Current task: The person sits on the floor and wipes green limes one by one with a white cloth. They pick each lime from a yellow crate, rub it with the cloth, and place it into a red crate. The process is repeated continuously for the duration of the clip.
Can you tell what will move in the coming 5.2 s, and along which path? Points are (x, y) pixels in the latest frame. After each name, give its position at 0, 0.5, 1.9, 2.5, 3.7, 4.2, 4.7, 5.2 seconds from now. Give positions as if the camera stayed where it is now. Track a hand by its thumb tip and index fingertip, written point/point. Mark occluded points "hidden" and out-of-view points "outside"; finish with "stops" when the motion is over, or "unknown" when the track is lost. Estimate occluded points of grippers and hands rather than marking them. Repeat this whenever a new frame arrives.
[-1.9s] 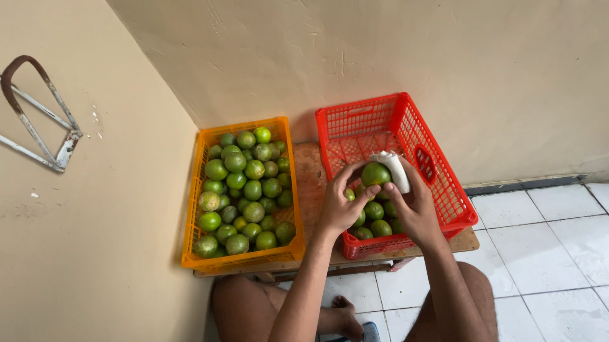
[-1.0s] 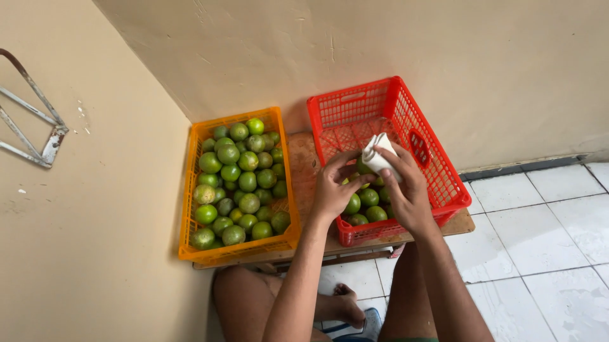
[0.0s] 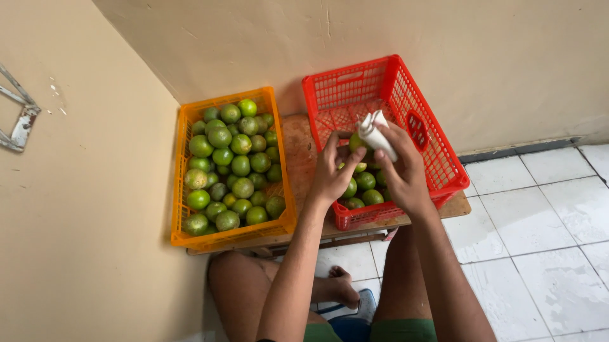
white cloth: (377, 135) (369, 141) (376, 138) (384, 137) (385, 138) (385, 142) (387, 143) (384, 148)
green lime with yellow patch: (360, 143) (351, 155) (361, 149) (365, 146) (364, 147) (365, 146) (362, 149) (361, 152)
left hand: (366, 149)/(359, 141) (369, 164)/(361, 139) (373, 159)/(363, 135) (375, 158)/(365, 130) (373, 153)/(363, 147) (376, 163)/(358, 131) (373, 160)/(365, 131) (372, 158)/(355, 132)
right hand: (376, 151)/(375, 125) (367, 160)/(359, 142) (376, 157)/(373, 131) (379, 148)/(386, 128) (382, 151)/(374, 128) (379, 157)/(374, 131) (379, 156)/(373, 135) (376, 155)/(370, 137)

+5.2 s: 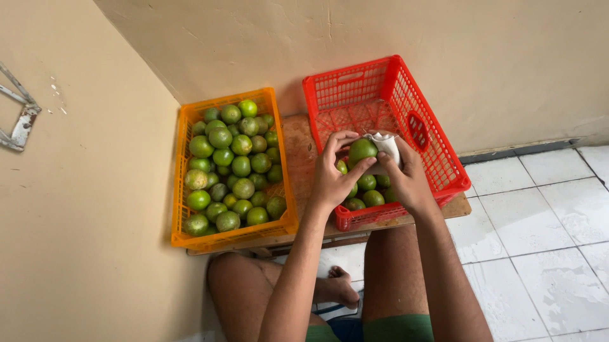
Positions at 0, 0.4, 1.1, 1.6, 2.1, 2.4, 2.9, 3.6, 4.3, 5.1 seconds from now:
green lime with yellow patch: (363, 152) (361, 156) (372, 155) (373, 154) (374, 155) (375, 160) (361, 155) (363, 150) stops
left hand: (373, 158)/(356, 133) (376, 168)/(360, 141) (376, 164)/(363, 139) (373, 167)/(370, 137) (374, 169)/(368, 141) (376, 174)/(376, 143) (376, 171)/(360, 150) (372, 164)/(352, 146) (372, 167)/(360, 142) (373, 163)/(363, 149)
right hand: (377, 156)/(371, 137) (382, 168)/(368, 146) (391, 137)/(377, 129) (401, 135)/(382, 132) (397, 139)/(382, 124) (391, 139)/(380, 131) (371, 160)/(366, 136) (389, 135)/(371, 136) (386, 137)/(375, 130) (376, 169)/(377, 140)

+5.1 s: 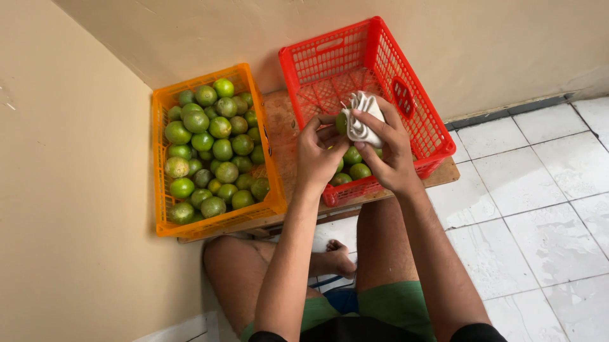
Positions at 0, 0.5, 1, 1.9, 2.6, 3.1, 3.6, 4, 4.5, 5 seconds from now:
white cloth: (364, 119) (372, 108) (368, 121) (382, 126) (404, 109) (401, 112) (399, 113) (396, 116) (393, 120) (391, 119)
green lime with yellow patch: (346, 123) (367, 127) (340, 127) (322, 122) (322, 124) (322, 127) (319, 123) stops
green lime: (196, 121) (196, 121) (196, 121) (196, 121) (196, 121) (196, 121) (196, 121) (194, 132) (198, 138) (257, 115)
left hand: (354, 134)/(343, 120) (369, 147)/(354, 117) (352, 138)/(342, 102) (334, 131)/(322, 102) (325, 127)/(329, 119) (323, 125)/(329, 122) (330, 105)/(331, 98) (217, 142)/(215, 119) (211, 153)/(206, 122) (255, 102)/(270, 104)
right hand: (355, 140)/(353, 109) (389, 110)/(365, 102) (368, 138)/(361, 111) (372, 123)/(367, 115) (401, 99)/(401, 95) (399, 102)/(396, 101) (397, 106)/(396, 104) (395, 112)/(395, 117) (390, 117)/(385, 111) (388, 114)/(387, 114)

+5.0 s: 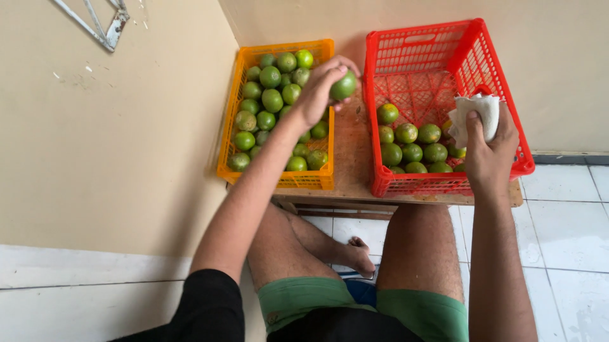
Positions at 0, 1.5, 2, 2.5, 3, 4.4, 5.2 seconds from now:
white cloth: (475, 119) (457, 100) (438, 111) (445, 110) (480, 103) (443, 105) (453, 98)
green lime: (343, 85) (419, 110) (420, 104) (426, 103) (430, 118) (427, 107) (433, 97)
left hand: (346, 71)/(356, 78) (409, 89)/(432, 104) (418, 101)/(431, 109) (427, 106)/(439, 98) (421, 105)/(433, 113) (426, 98)/(432, 103) (430, 99)/(441, 87)
right hand: (473, 112)/(472, 114) (450, 106)/(449, 88) (420, 128)/(426, 94) (432, 124)/(434, 93) (479, 102)/(484, 78) (425, 119)/(451, 100) (446, 112)/(448, 74)

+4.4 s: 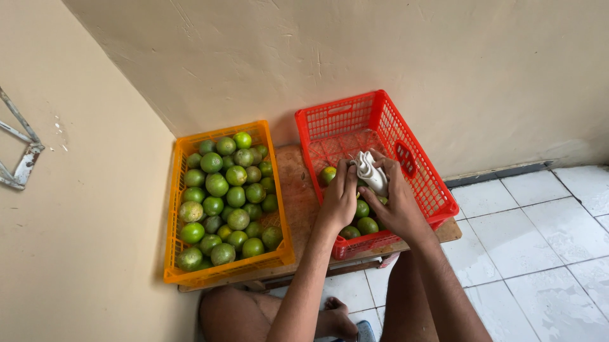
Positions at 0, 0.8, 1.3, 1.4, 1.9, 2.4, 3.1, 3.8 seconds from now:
white cloth: (370, 172) (375, 166) (375, 166) (376, 167) (388, 165) (394, 170) (394, 163) (391, 164)
green lime: (358, 175) (358, 168) (357, 172) (356, 172) (365, 167) (370, 174) (374, 170) (373, 169)
left hand: (355, 167)/(362, 168) (358, 168)/(365, 155) (372, 168)/(364, 152) (370, 177)/(364, 160) (371, 178)/(366, 149) (379, 188)/(375, 159) (378, 180)/(372, 158) (376, 182)/(373, 157)
right hand: (359, 186)/(375, 167) (373, 179)/(367, 148) (374, 182)/(365, 153) (379, 179)/(369, 151) (382, 175)/(380, 146) (385, 180)/(382, 153) (391, 168)/(384, 146) (386, 169)/(379, 152)

